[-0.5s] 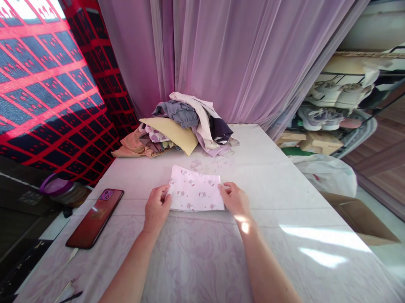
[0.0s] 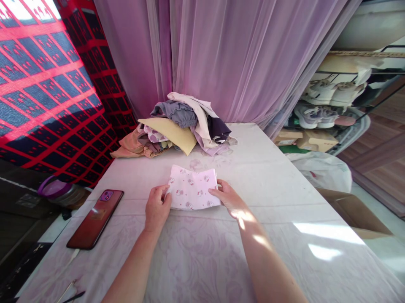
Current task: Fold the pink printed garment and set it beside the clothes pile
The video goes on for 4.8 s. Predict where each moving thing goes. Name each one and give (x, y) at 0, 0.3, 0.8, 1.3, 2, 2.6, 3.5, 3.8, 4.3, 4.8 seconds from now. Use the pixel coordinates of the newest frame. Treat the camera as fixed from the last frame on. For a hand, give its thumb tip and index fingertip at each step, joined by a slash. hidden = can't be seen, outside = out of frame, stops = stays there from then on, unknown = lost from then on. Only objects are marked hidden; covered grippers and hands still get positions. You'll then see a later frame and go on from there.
pink printed garment: (194, 189) (224, 172) (206, 183) (207, 182) (204, 185) (204, 187) (203, 186) (202, 184) (194, 181) (193, 182)
left hand: (168, 194)/(169, 188) (165, 192)/(167, 187) (167, 192)/(169, 186) (192, 208)/(196, 196) (185, 196)/(190, 193) (209, 182)/(207, 173) (202, 171)/(199, 168) (200, 177)/(197, 173) (184, 180)/(179, 169) (193, 171)/(192, 163)
right hand: (209, 190)/(210, 182) (234, 169)/(237, 155) (190, 200)/(190, 199) (195, 189)/(193, 177) (225, 185)/(228, 182) (231, 182)/(232, 178) (228, 185)/(229, 185) (227, 182)/(228, 183) (232, 178)/(229, 174) (198, 169)/(196, 160)

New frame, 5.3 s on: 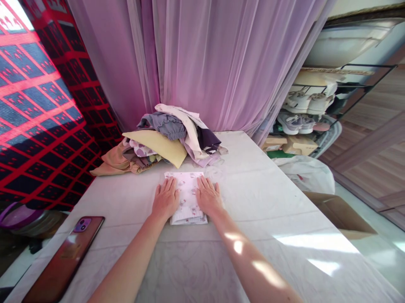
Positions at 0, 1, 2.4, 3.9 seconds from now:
pink printed garment: (187, 198) (186, 199) (195, 214) (197, 203)
left hand: (177, 190)/(176, 180) (171, 209)/(169, 207) (167, 208)/(165, 198) (184, 224)/(186, 206)
right hand: (197, 189)/(196, 179) (199, 208)/(202, 207) (222, 213)/(218, 209) (202, 208)/(202, 194)

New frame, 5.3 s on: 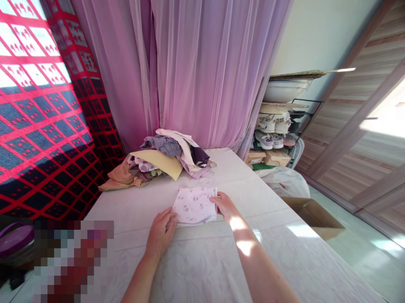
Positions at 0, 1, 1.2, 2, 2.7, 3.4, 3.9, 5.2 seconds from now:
pink printed garment: (196, 206) (234, 163) (233, 165) stops
red-cased smartphone: (77, 268) (77, 268) (77, 268) (86, 255) (92, 245) (115, 237) (150, 239) (170, 227)
left hand: (175, 218)/(177, 216) (172, 222)/(173, 219) (172, 222)/(174, 219) (174, 219)/(178, 219) (101, 251)/(87, 246) (103, 241)/(123, 233) (139, 237)/(162, 231) (158, 220)/(179, 218)
right hand: (210, 198)/(209, 195) (238, 168)/(242, 166) (238, 173)/(245, 171) unknown

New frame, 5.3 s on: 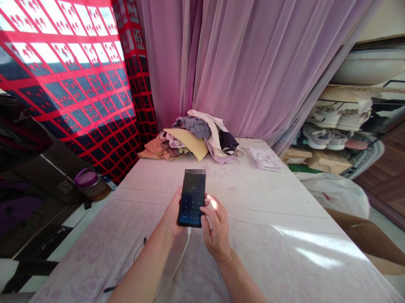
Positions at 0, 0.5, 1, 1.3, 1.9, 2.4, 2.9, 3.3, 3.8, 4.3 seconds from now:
left hand: (183, 187)/(202, 192) (191, 191)/(208, 196) stops
right hand: (205, 217)/(200, 210) (195, 218)/(192, 204) (201, 215)/(196, 204) (202, 214)/(197, 204) (208, 213)/(202, 206) (213, 213)/(204, 209) (205, 220)/(198, 213) (204, 219)/(197, 210) stops

